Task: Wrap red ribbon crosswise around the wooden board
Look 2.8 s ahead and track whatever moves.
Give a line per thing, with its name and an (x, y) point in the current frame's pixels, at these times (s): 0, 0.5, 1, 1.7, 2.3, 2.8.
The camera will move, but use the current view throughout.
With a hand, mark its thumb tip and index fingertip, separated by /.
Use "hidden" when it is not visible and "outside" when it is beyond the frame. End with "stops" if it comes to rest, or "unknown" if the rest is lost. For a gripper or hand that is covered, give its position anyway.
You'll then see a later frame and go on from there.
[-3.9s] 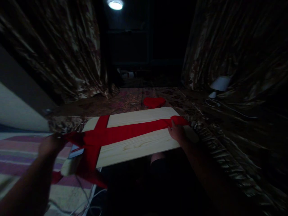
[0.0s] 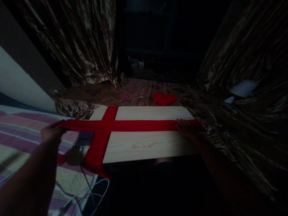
long red ribbon: (133, 125) (134, 129) (138, 129) stops
right hand: (177, 126)/(177, 120) (177, 126)/(177, 120) (178, 126)/(178, 120) (158, 125)/(156, 124) (158, 122)/(157, 123) (158, 121)/(159, 123)

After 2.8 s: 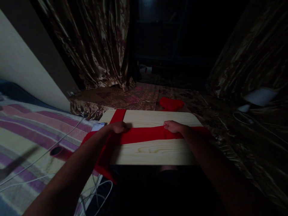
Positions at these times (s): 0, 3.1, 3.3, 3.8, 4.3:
long red ribbon: (144, 134) (154, 134) (150, 134) (152, 134) (155, 134)
right hand: (165, 127)/(165, 129) (176, 133)/(176, 125) (181, 134)/(180, 126) (185, 131)/(184, 124) (173, 135)/(171, 127)

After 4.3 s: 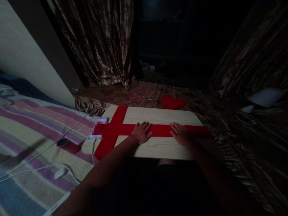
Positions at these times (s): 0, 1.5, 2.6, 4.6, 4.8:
left hand: (153, 133)/(152, 124) (130, 124)/(129, 117) (129, 126)/(127, 118) unknown
right hand: (172, 132)/(170, 124) (167, 131)/(166, 123) (168, 130)/(168, 123) (171, 136)/(171, 136) (170, 136)/(170, 137)

